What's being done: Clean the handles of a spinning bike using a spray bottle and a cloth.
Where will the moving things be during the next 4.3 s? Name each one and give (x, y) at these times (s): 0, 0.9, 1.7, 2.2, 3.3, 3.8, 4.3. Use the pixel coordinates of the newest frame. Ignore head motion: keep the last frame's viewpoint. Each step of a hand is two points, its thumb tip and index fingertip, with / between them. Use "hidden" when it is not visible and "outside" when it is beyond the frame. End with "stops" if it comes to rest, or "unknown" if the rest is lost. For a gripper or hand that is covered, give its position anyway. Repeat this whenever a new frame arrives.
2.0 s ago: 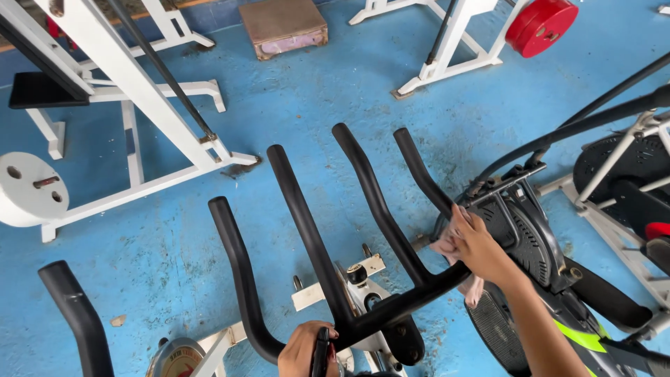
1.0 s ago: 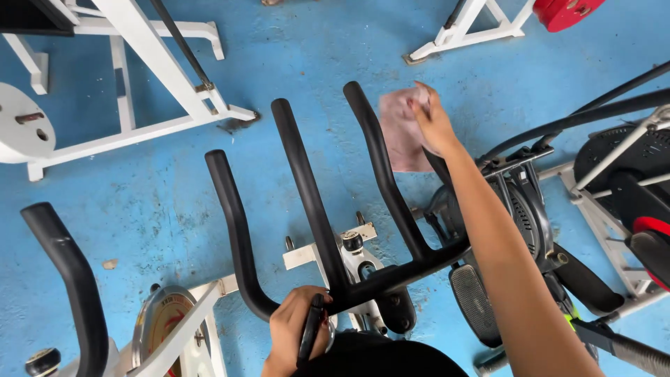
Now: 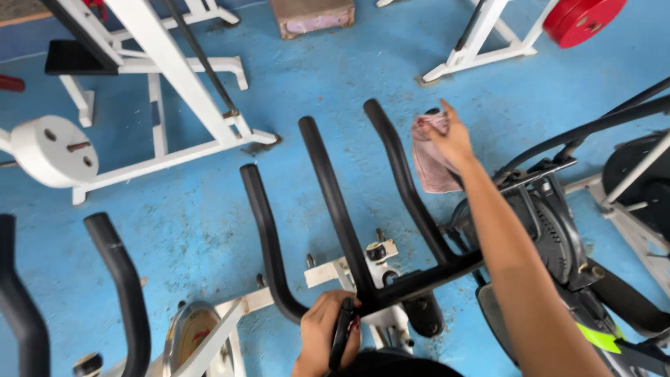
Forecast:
pink cloth: (432, 155) (442, 253) (457, 255) (463, 247) (396, 208) (363, 124) (374, 127)
clear spray bottle with black trigger: (342, 333) (334, 329) (331, 328) (337, 326) (343, 317) (345, 316) (352, 313)
left hand: (353, 319)/(357, 304) (346, 315)/(350, 302) (344, 317)/(347, 301) (351, 314)/(351, 301) (360, 306)/(358, 293) (361, 302)/(360, 293) (366, 300)/(367, 292)
right hand: (426, 125)/(441, 101) (449, 253)/(491, 248) (424, 277)/(423, 248) (408, 229)/(432, 189) (412, 212)/(395, 168) (372, 118)/(374, 78) (385, 135)/(386, 100)

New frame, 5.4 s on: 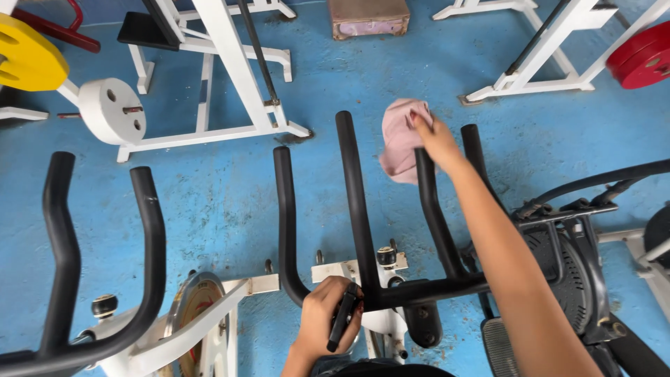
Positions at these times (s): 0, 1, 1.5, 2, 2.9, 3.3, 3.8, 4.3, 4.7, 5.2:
pink cloth: (403, 138) (410, 179) (411, 177) (411, 184) (442, 240) (344, 245) (326, 132) (340, 246) (331, 151) (332, 172)
clear spray bottle with black trigger: (343, 317) (339, 319) (338, 318) (336, 317) (313, 321) (239, 326) (273, 310) (275, 316) stops
left hand: (356, 306)/(359, 297) (356, 309)/(355, 300) (362, 310)/(350, 295) (360, 324)/(349, 305) (328, 347)/(343, 290) (256, 329)/(276, 312) (288, 327)/(292, 303) (296, 332)/(291, 299) (292, 324)/(293, 299) (296, 326)/(294, 298)
right hand: (413, 119)/(410, 117) (411, 176)/(432, 142) (413, 180)/(430, 153) (415, 183)/(430, 157) (440, 248)/(442, 227) (341, 270)/(356, 221) (331, 120)/(340, 99) (343, 261)/(358, 204) (339, 144)/(346, 107) (329, 167)/(355, 134)

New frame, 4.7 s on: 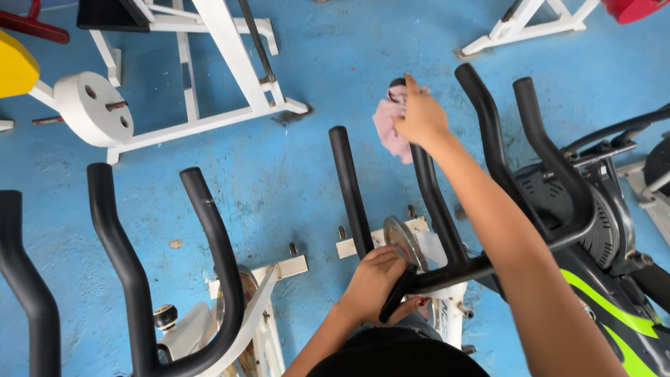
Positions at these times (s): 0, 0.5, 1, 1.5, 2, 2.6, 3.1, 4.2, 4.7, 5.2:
pink cloth: (392, 124) (405, 145) (387, 109) (415, 127) (393, 111) (396, 102) (427, 190) (393, 98) (398, 113) (429, 188)
clear spray bottle with black trigger: (398, 293) (399, 290) (399, 290) (401, 292) (404, 296) (400, 292) (403, 291) (415, 296) (421, 293) (419, 292)
left hand: (423, 297)/(406, 274) (426, 298)/(408, 273) (423, 295)/(409, 276) (423, 291)/(416, 270) (426, 294)/(412, 278) (420, 288)/(409, 273) (419, 287)/(418, 269) (429, 288)/(428, 279) stops
right hand: (400, 115)/(405, 75) (404, 140)/(425, 102) (393, 98)/(392, 75) (414, 174)/(402, 156) (396, 112)/(380, 90) (398, 118)/(404, 70) (433, 222)/(416, 179) (390, 115)/(391, 63) (403, 127)/(387, 104) (434, 240)/(409, 212)

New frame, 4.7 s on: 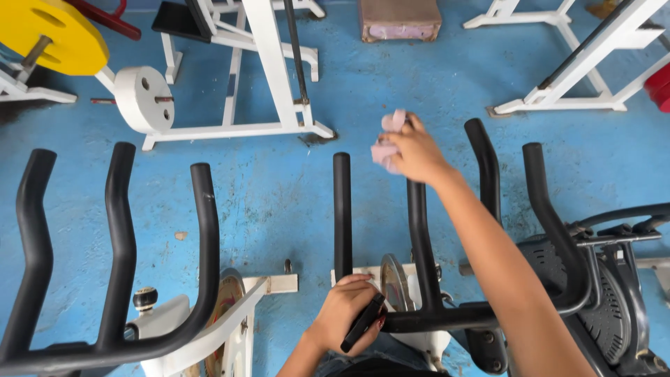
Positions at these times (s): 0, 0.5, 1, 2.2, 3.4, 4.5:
pink cloth: (388, 145) (403, 221) (396, 193) (407, 260) (416, 254) (402, 292)
clear spray bottle with black trigger: (363, 323) (362, 321) (360, 324) (356, 319) (370, 320) (328, 296)
left hand: (378, 321)/(377, 311) (376, 318)/(376, 309) (373, 318)/(380, 305) (372, 314)/(374, 306) (388, 314)/(384, 311) (352, 285)/(349, 280)
right hand: (391, 158)/(380, 135) (397, 274)/(378, 241) (385, 233)/(374, 192) (396, 286)/(408, 234) (411, 280)/(411, 230) (341, 311)/(353, 264)

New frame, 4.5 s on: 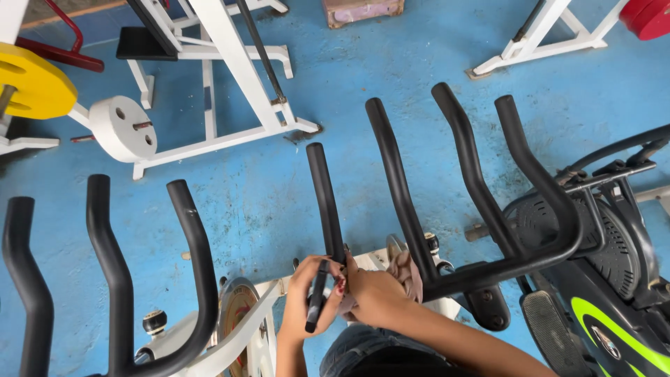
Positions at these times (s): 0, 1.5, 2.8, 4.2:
pink cloth: (400, 279) (305, 175) (302, 184) (334, 262)
clear spray bottle with black trigger: (318, 296) (316, 337) (349, 359) (301, 374)
left hand: (340, 282)/(338, 277) (341, 338)/(345, 334) (366, 343)/(361, 335) outside
right hand: (342, 307)/(347, 259) (298, 154)/(296, 154) (292, 214)/(277, 194) (323, 284)/(315, 259)

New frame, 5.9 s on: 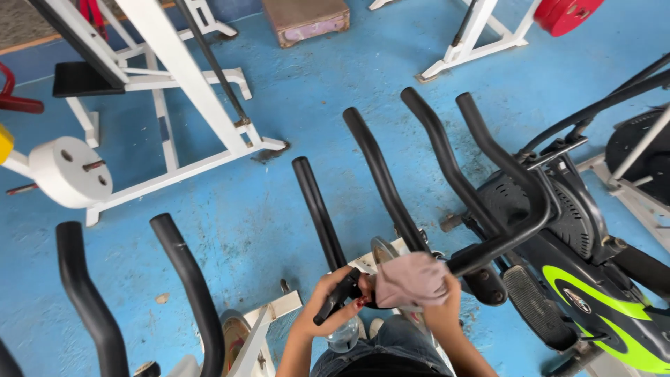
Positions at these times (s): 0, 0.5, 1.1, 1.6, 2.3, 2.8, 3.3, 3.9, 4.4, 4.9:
pink cloth: (409, 281) (416, 271) (388, 218) (389, 208) (366, 176) (361, 168) (353, 135) (364, 154) (356, 130) (367, 162)
clear spray bottle with black trigger: (339, 306) (350, 301) (366, 307) (367, 308) (366, 310) (368, 311) (379, 308) (378, 310) (374, 314) (372, 311)
left hand: (360, 296)/(366, 290) (370, 294)/(370, 293) (384, 300)/(383, 289) (387, 300)/(385, 289) (384, 301)/(383, 288) (381, 299)/(383, 290) (388, 297)/(390, 284) (386, 295)/(391, 286) stops
right hand: (434, 270)/(425, 266) (432, 257)/(426, 224) (400, 213)/(394, 169) (387, 212)/(390, 162) (374, 170)/(372, 126) (365, 156)/(360, 115) (357, 109)/(344, 104) (369, 174)/(343, 156) (364, 161)/(347, 117) (376, 179)/(351, 154)

